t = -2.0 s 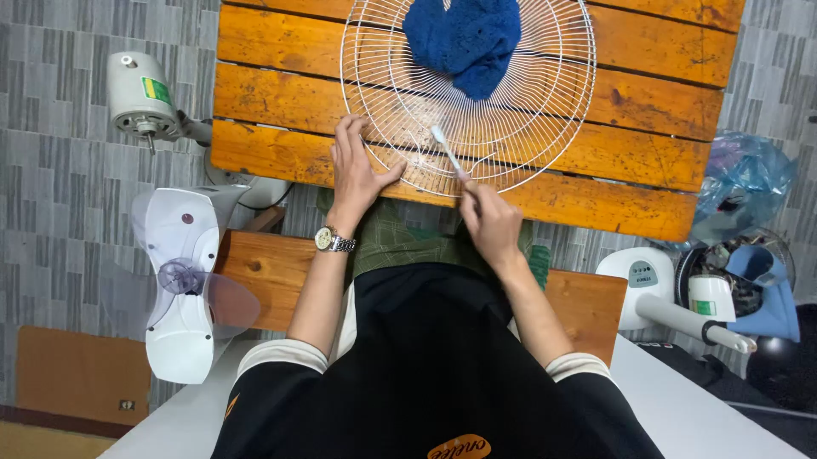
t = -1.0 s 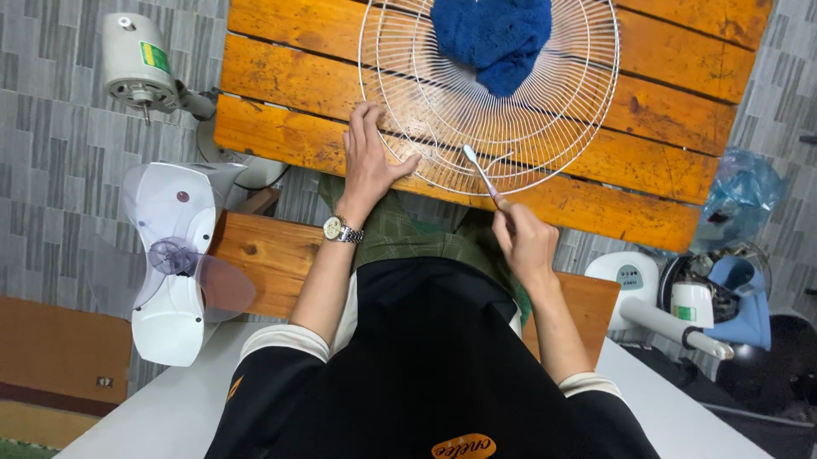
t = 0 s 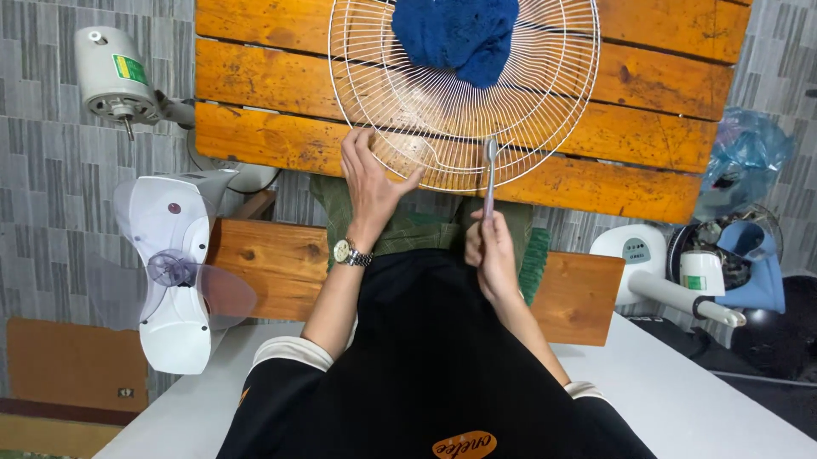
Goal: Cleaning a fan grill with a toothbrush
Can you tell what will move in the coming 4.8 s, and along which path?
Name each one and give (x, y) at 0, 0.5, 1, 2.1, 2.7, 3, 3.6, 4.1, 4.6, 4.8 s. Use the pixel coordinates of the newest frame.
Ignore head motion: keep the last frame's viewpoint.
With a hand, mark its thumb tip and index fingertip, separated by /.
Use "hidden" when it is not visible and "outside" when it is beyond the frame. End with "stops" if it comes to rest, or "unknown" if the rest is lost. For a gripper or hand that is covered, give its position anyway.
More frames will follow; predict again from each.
pink and white toothbrush: (490, 185) (475, 180) (476, 186) (476, 175) (476, 163) (476, 181) (477, 168) (471, 166) (470, 171) (468, 172)
right hand: (486, 219)/(476, 213) (481, 212)/(464, 221) (481, 219)/(466, 230) (482, 208)/(465, 222) (478, 196)/(462, 212) (478, 213)/(465, 230) (480, 201)/(467, 222) (474, 197)/(464, 218) stops

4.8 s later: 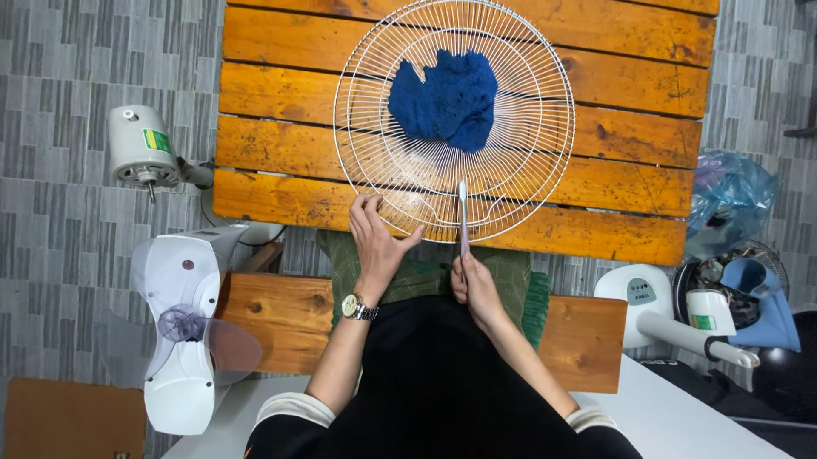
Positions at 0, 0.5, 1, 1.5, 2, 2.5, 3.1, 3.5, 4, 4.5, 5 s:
pink and white toothbrush: (463, 224) (465, 220) (465, 220) (465, 222) (464, 219) (461, 222) (459, 242) stops
right hand: (467, 252)/(458, 271) (469, 248)/(459, 267) (468, 248)/(458, 267) (468, 251)/(461, 270) (468, 250)/(457, 266) (462, 252)/(450, 267) (460, 271)/(449, 288) (460, 263)/(447, 280) (459, 266)/(448, 286) stops

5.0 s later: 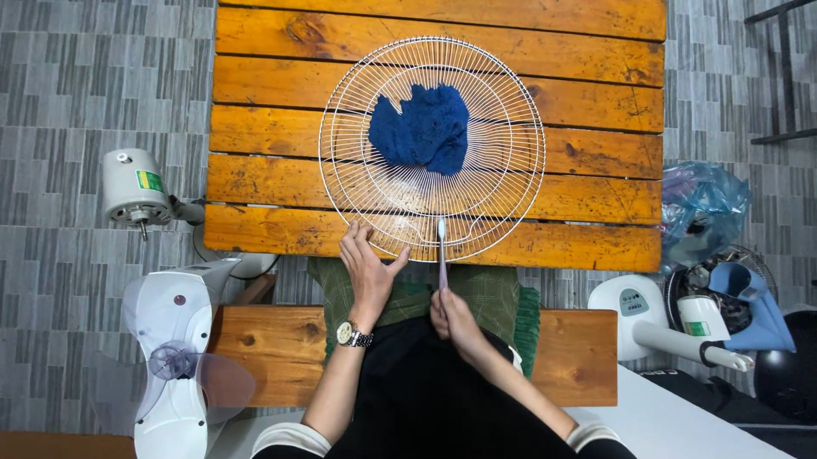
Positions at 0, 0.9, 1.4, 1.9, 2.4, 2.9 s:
pink and white toothbrush: (442, 258) (444, 242) (445, 236) (448, 242) stops
left hand: (410, 252)/(371, 229) (410, 251)/(371, 228) (409, 252)/(371, 229) (396, 260)/(364, 242) (360, 287)/(321, 288) (387, 307)/(393, 309)
right hand: (445, 286)/(436, 307) (447, 270)/(441, 292) (449, 263)/(442, 283) (454, 269)/(446, 288) (454, 277)/(445, 293) (455, 277)/(447, 292)

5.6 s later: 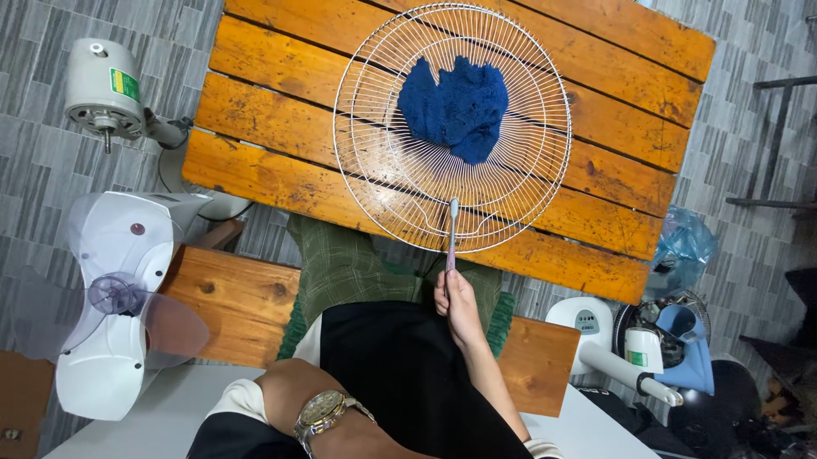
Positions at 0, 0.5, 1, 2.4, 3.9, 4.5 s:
pink and white toothbrush: (452, 238) (452, 236) (452, 241) (455, 246) (513, 238) (500, 238)
right hand: (451, 270)/(438, 283) (451, 268)/(438, 282) (452, 273)/(442, 288) (453, 271)/(436, 278) (509, 270)/(494, 276) (499, 271)/(482, 275)

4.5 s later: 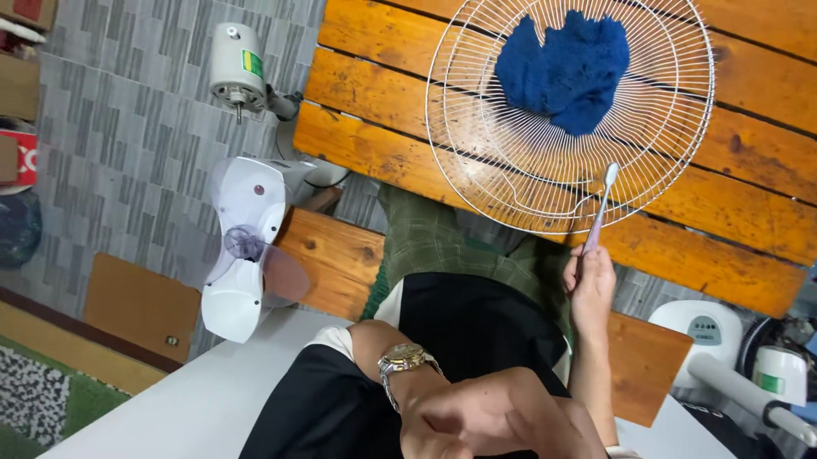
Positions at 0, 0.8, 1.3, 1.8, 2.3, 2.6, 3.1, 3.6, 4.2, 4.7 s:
pink and white toothbrush: (600, 213) (598, 213) (596, 213) (598, 215) (535, 221) (592, 212) (562, 215) (614, 223) (561, 213) (533, 215)
left hand: outside (490, 458)/outside (466, 454)/outside (510, 317)/(491, 283) (505, 205)/(482, 155) (510, 208)/(484, 158) stops
right hand: (594, 250)/(573, 253) (593, 250)/(572, 251) (592, 250)/(571, 251) (591, 253)/(573, 255) (536, 255)/(517, 266) (584, 248)/(558, 258) (552, 249)/(533, 256) (606, 261)/(580, 267) (554, 252)/(535, 260) (530, 248)/(510, 261)

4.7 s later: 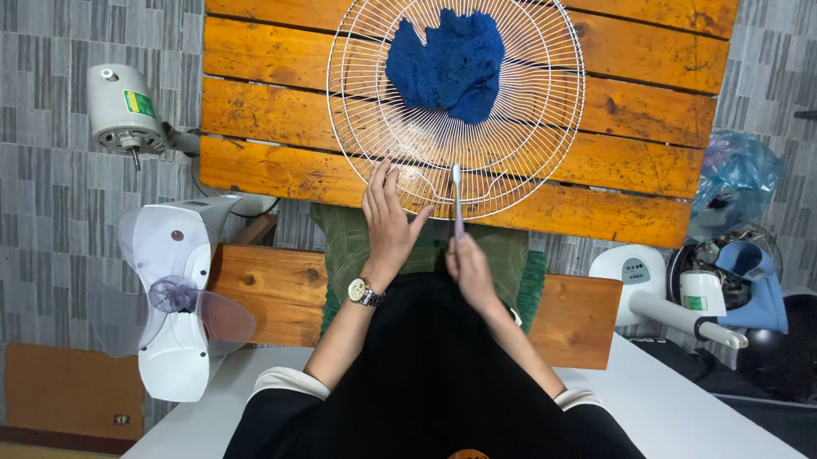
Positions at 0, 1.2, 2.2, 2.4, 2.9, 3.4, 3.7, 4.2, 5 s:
pink and white toothbrush: (458, 207) (469, 210) (496, 201) (510, 196) (534, 192) (536, 192) (457, 212) (452, 218) (509, 199)
right hand: (462, 238)/(448, 255) (478, 241)/(468, 261) (506, 236)/(489, 249) (513, 230)/(494, 244) (533, 226)/(512, 239) (534, 225)/(513, 237) (471, 249)/(457, 267) (464, 250)/(451, 269) (507, 231)/(491, 246)

